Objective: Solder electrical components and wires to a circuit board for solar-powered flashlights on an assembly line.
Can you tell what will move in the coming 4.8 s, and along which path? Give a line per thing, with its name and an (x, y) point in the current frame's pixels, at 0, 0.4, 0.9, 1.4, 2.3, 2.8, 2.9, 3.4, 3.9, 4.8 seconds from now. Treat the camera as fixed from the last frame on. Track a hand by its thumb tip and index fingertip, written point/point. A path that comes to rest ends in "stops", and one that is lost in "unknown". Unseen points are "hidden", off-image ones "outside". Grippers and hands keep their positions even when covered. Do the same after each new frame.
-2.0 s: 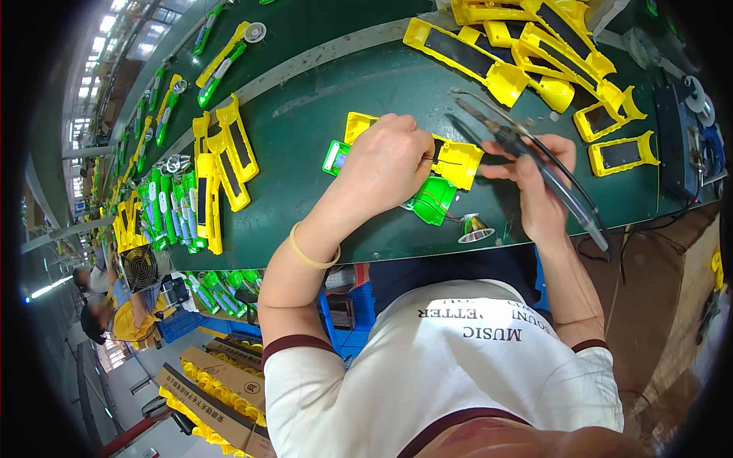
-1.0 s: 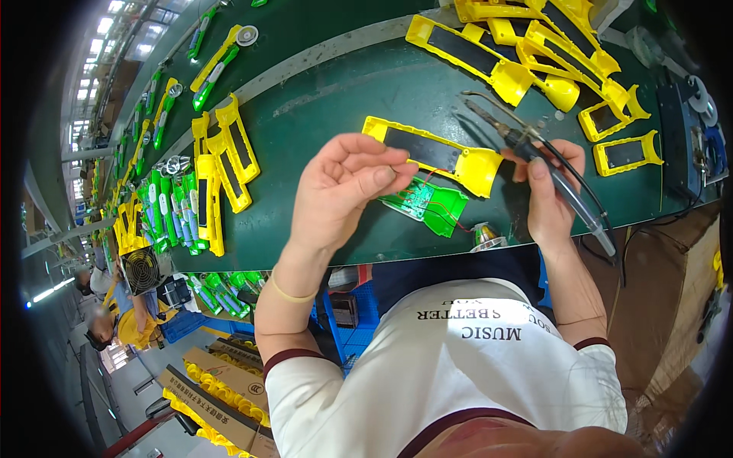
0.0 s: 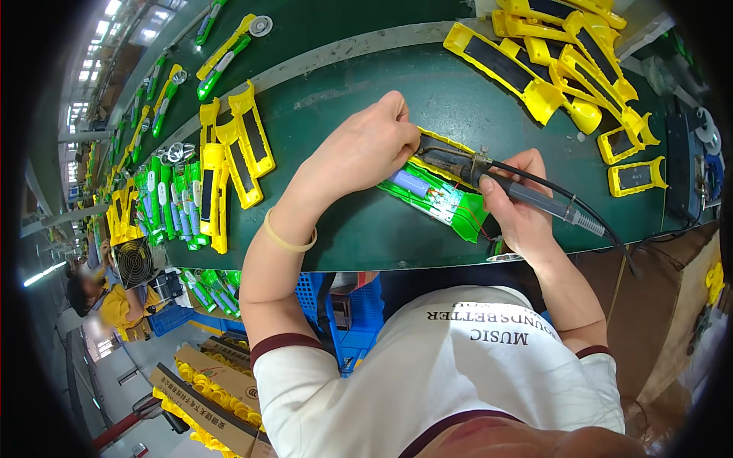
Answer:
soldering iron: (506, 185) (593, 152) (589, 169) (596, 176) (592, 203) (594, 211) (594, 213) (574, 173) (593, 209) (530, 210)
yellow solar panel shell: (444, 157) (477, 174) (479, 180) (478, 180) outside outside stops
green flashlight body with circuit board: (431, 195) (431, 195) (431, 195) (431, 195) outside (317, 6) stops
yellow solar panel shell: (503, 68) (503, 68) (503, 68) (526, 113) (526, 127) (524, 131) (523, 131) (483, 168) (422, 127) (422, 127)
green flashlight body with circuit board: hidden hidden hidden hidden outside (381, 29) (395, 54) (467, 216) (425, 171) (428, 172)
left hand: (406, 151)/(409, 146) (405, 151)/(405, 146) (405, 149)/(407, 144) (407, 148)/(407, 141) (342, 23)/(315, 4) outside outside (428, 222)/(442, 182) (407, 176)/(415, 145) (412, 180)/(412, 174)
right hand: (481, 181)/(500, 177) (604, 148)/(592, 128) (602, 178)/(596, 148) (616, 197)/(607, 165) (616, 233)/(603, 194) unknown

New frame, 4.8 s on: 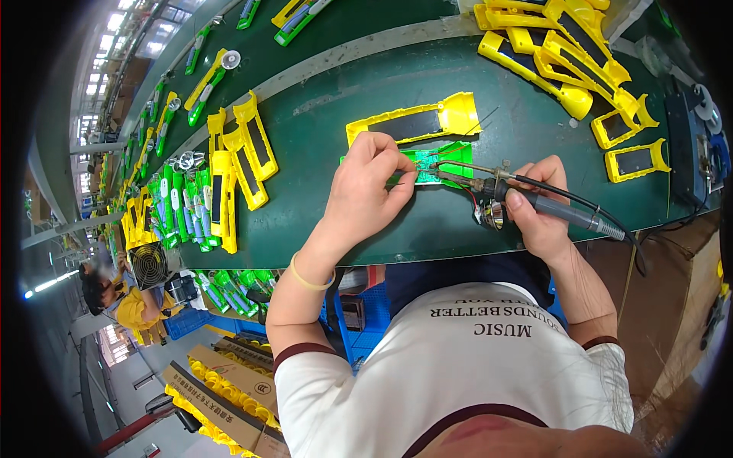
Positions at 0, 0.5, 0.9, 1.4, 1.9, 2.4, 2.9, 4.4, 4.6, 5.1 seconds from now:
soldering iron: (521, 197) (534, 190) (537, 190) (537, 192) (528, 194) (566, 183) (584, 180) (552, 186) (560, 172) (540, 162)
yellow solar panel shell: (412, 125) (412, 125) (412, 125) (412, 125) (412, 125) (412, 125) (412, 125) (446, 150) (446, 149) (452, 161)
green flashlight body with circuit board: (419, 166) (421, 166) (412, 168) (419, 165) (420, 163) (418, 165) (434, 168) (407, 192) stops
left hand: (406, 175)/(404, 169) (407, 176)/(406, 168) (363, 177)/(353, 164) (402, 183)/(413, 174) (399, 187)/(415, 176) (404, 188)/(415, 177) (446, 176)/(445, 168) (430, 155)/(431, 150) (432, 154)/(431, 149) (437, 167)/(436, 162)
right hand: (509, 195)/(526, 185) (524, 186)/(535, 178) (528, 183)/(539, 175) (527, 185)/(538, 178) (509, 192)/(524, 182) (568, 173)/(568, 169) (592, 174)/(587, 169) (539, 180)/(554, 171) (550, 169)/(559, 155) (521, 152)/(527, 140)

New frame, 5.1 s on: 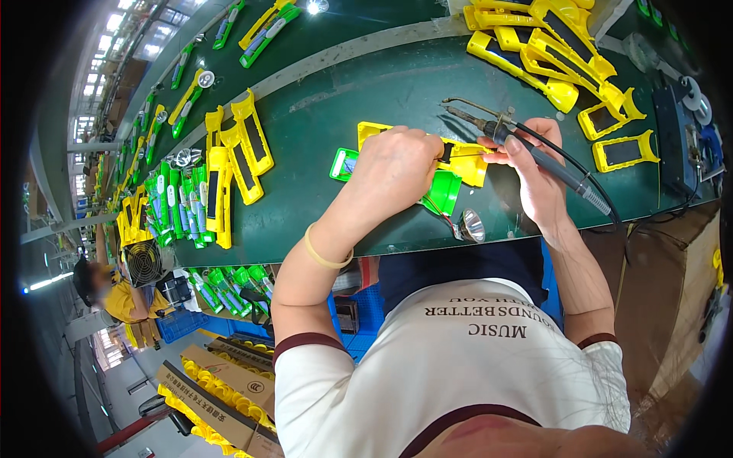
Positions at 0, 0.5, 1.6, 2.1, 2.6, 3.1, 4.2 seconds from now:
soldering iron: (529, 151) (532, 151) (537, 172) (606, 199) (618, 173) (596, 165) (587, 174)
yellow solar panel shell: (444, 153) (426, 143) (430, 143) (429, 145) (431, 147) (427, 150) (341, 1)
yellow solar panel shell: (623, 151) (623, 151) (623, 151) (623, 151) (578, 132) (528, 112) (506, 121)
left hand: (430, 160)/(429, 155) (378, 159)/(379, 150) (382, 141)/(382, 136) (366, 146)/(369, 140) (375, 141)/(374, 136) (383, 129)/(388, 115) outside
right hand: (510, 141)/(516, 132) (518, 145)/(529, 137) (525, 161)/(534, 156) (582, 180)/(597, 156) (629, 193)/(622, 151) (623, 194)/(607, 144) (611, 193)/(589, 169)

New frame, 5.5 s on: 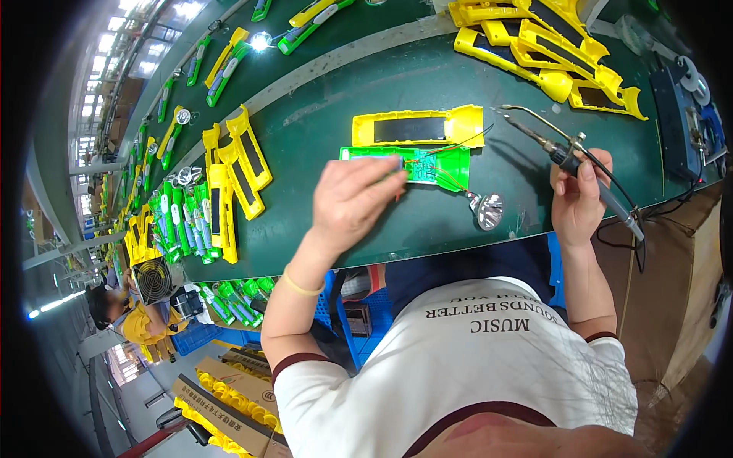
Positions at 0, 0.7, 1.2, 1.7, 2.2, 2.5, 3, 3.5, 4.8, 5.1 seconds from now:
soldering iron: (578, 174) (524, 192) (527, 185) (538, 183) (535, 191) (530, 190) (525, 192) (530, 192) (580, 177) (571, 174)
yellow solar panel shell: (416, 128) (416, 128) (416, 128) (416, 128) (416, 128) (416, 128) (416, 128) (416, 128) (416, 128) (438, 139)
green flashlight body with circuit board: (410, 166) (419, 167) (422, 167) (410, 168) (418, 167) (419, 165) (420, 165) (422, 166) (420, 182) (420, 182)
left hand: (395, 191)/(402, 175) (405, 175)/(405, 167) (407, 171)/(406, 165) (384, 178)/(371, 160) (401, 178)/(408, 167) (399, 184)/(412, 174) (399, 184)/(412, 174) (397, 181)/(414, 170) (444, 156)/(441, 144) (432, 148)/(431, 141)
right hand: (586, 163)/(582, 156) (510, 187)/(525, 178) (516, 178)/(526, 170) (527, 177)/(536, 168) (524, 183)/(538, 175) (516, 186)/(532, 179) (502, 188)/(517, 181) (512, 188)/(526, 179) (583, 169)/(580, 169) (575, 165)/(575, 162)

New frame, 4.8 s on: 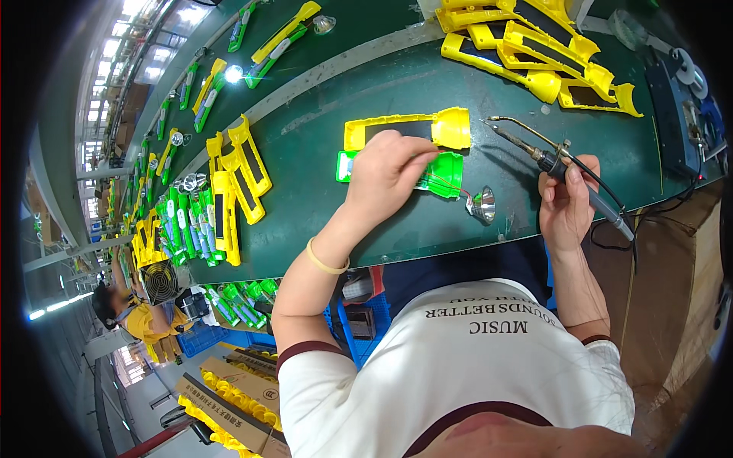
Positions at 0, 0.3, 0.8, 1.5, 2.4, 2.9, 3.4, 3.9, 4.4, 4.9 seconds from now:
soldering iron: (569, 177) (559, 175) (529, 158) (524, 126) (533, 133) (480, 159) (474, 159) (648, 155) (653, 165) (556, 158)
yellow solar panel shell: (407, 129) (427, 144) (432, 149) (431, 150) (416, 155) (413, 151) (410, 153) (418, 156) (421, 155) (409, 181)
green flashlight body with circuit board: (424, 174) (424, 174) (424, 174) (424, 174) (424, 174) (424, 174) (424, 174) (424, 174) (424, 174) (388, 200)
yellow solar panel shell: (555, 56) (555, 56) (555, 56) (555, 56) (555, 56) (555, 56) (555, 56) (555, 56) (570, 77) (467, 123)
left hand: (431, 160)/(428, 149) (421, 153)/(420, 145) (423, 158)/(424, 157) (423, 156)/(423, 153) (375, 171)/(374, 157) (369, 156)/(372, 149) (369, 158)/(371, 153) (365, 161)/(368, 154) (369, 157)/(370, 152) (371, 200)/(375, 163)
right hand: (572, 169)/(570, 169) (562, 166)/(564, 162) (509, 155)/(524, 146) (504, 113)/(504, 108) (520, 123)/(527, 118) (453, 157)/(471, 148) (447, 161)/(466, 151) (662, 163)/(653, 139) (669, 198)/(658, 158) (576, 166)/(559, 142)

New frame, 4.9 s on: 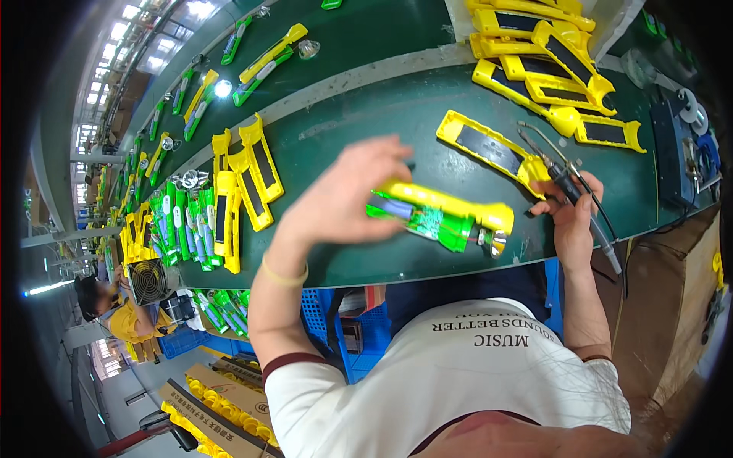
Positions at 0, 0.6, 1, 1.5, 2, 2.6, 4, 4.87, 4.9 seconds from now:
soldering iron: (570, 189) (559, 194) (560, 196) (553, 192) (583, 198) (560, 214) (522, 213) (525, 225) (525, 225)
yellow solar panel shell: (441, 202) (371, 22) (346, 31) stops
green flashlight body with circuit board: (419, 219) (355, 46) (343, 48) stops
yellow solar panel shell: (493, 150) (479, 146) (479, 151) (464, 187) (406, 162) stops
green flashlight body with circuit board: hidden outside outside (457, 211) (432, 206) (416, 202) stops
left hand: (396, 218)/(406, 181) (354, 46)/(341, 39) (337, 5)/(312, 4) (413, 236)/(424, 196) (392, 228)/(392, 191) (405, 197)/(404, 184) (400, 209)/(401, 201) (396, 211)/(408, 203) (397, 211)/(409, 204)
right hand: (589, 197)/(573, 173) (577, 205)/(561, 185) (576, 206)/(561, 193) (575, 196)/(551, 174) (602, 200)/(582, 179) (566, 221)/(565, 195) (514, 208)/(523, 198) (517, 218)/(526, 209) (516, 219)/(526, 210)

